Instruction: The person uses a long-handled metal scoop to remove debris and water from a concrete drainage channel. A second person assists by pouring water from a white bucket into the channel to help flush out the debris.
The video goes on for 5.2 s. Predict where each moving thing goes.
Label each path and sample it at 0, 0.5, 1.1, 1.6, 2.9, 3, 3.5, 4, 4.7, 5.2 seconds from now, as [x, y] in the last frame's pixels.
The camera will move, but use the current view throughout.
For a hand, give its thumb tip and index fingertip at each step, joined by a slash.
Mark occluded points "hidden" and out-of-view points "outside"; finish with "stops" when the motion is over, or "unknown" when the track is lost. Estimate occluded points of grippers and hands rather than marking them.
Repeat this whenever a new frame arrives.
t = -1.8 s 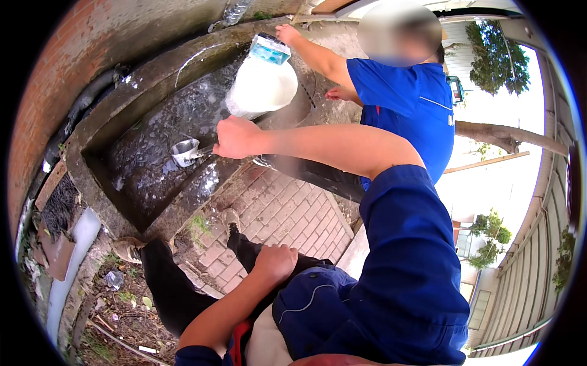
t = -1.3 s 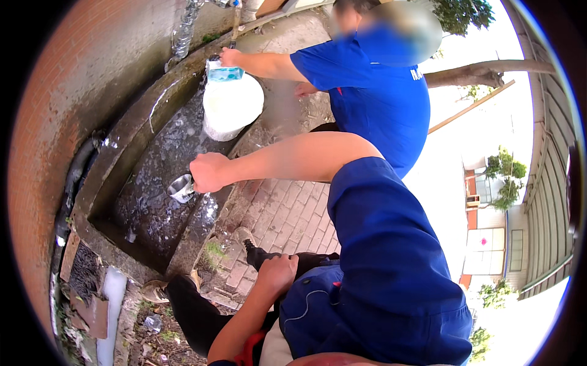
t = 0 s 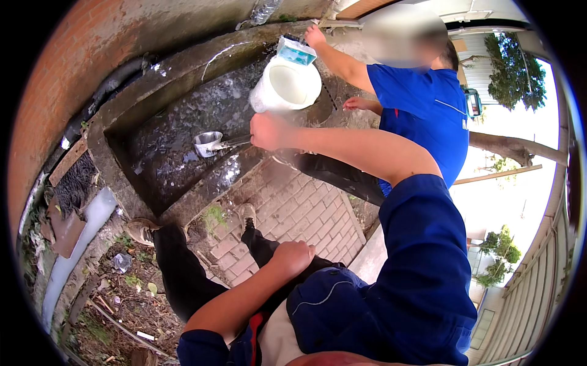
right hand: [257, 139]/[262, 139] [253, 139]/[259, 138] [249, 134]/[256, 133] [252, 136]/[258, 132] [250, 139]/[258, 136] [249, 139]/[252, 137] [246, 144]/[256, 138] [244, 138]/[256, 136] stops

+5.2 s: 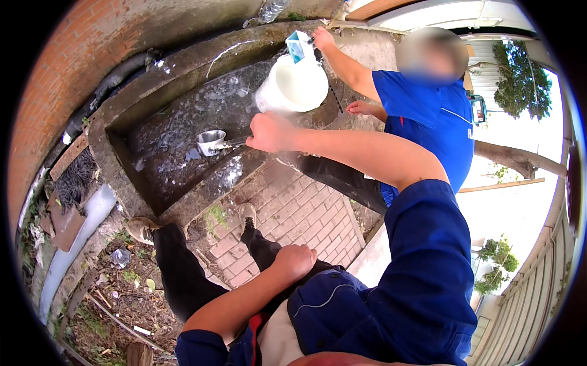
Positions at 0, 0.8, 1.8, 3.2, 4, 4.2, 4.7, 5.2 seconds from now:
left hand: [313, 256]/[306, 261] [312, 258]/[306, 262] [312, 259]/[306, 260] [317, 254]/[305, 261] [315, 254]/[308, 258] [313, 256]/[307, 259] [323, 253]/[321, 252] [324, 253]/[322, 250]

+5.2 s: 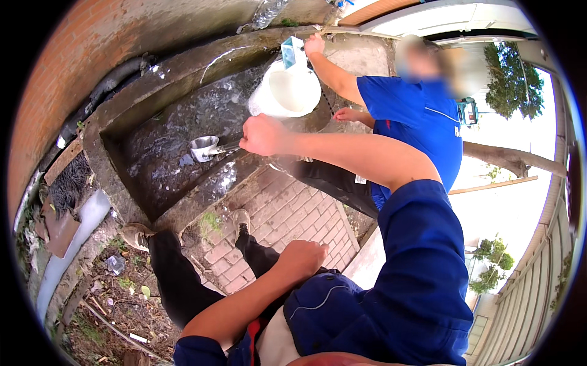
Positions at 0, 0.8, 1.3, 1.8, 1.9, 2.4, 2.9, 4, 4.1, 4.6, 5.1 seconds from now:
long-handled metal scoop: [214, 150] [209, 151] [216, 149] [197, 162] [195, 163] [192, 162] [177, 168] [200, 159] [199, 159] [202, 156] [205, 152]
left hand: [320, 256]/[318, 253] [314, 258]/[310, 256] [318, 257]/[312, 258] [322, 251]/[317, 253] [321, 248]/[316, 249] [312, 243]/[306, 241] [298, 249]/[294, 248] [316, 264]/[313, 265] [316, 264]/[314, 264] [315, 261]/[311, 263] [313, 258]/[309, 260]
right hand: [244, 142]/[255, 141] [244, 141]/[255, 141] [249, 138]/[259, 137] [255, 136]/[262, 136] [257, 136]/[262, 136] [252, 128]/[256, 128] [220, 139]/[228, 136] [249, 146]/[254, 143] [248, 144]/[251, 141] [242, 146]/[251, 144] [243, 147]/[251, 146]

